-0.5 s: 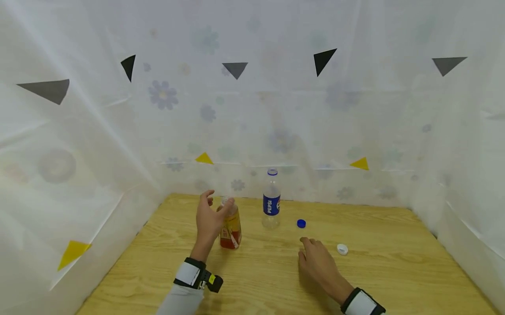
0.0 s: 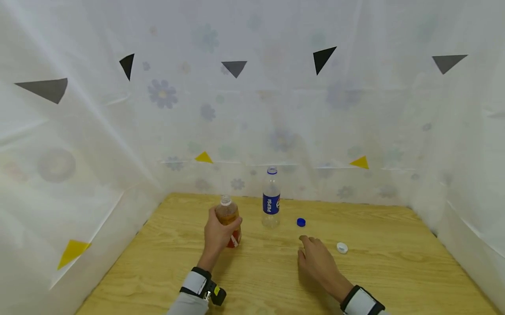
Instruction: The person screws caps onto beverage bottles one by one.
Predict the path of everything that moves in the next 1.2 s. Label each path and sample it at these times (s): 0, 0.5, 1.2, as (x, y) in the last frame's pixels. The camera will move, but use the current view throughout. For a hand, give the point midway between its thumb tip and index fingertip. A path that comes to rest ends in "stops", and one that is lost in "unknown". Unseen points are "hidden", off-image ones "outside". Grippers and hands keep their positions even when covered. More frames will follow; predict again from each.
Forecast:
amber tea bottle: (229, 222) (229, 223) (253, 226)
left hand: (233, 211) (234, 213) (261, 220)

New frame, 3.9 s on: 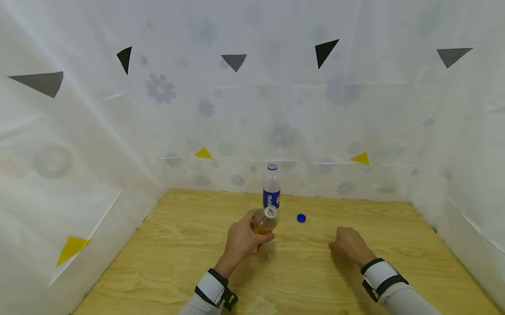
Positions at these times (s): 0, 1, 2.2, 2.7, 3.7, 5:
white bottle cap: hidden hidden (310, 241) (308, 239) (293, 211) (279, 211)
right hand: (339, 247) (331, 237) (311, 242) (309, 240) (293, 213) (281, 212)

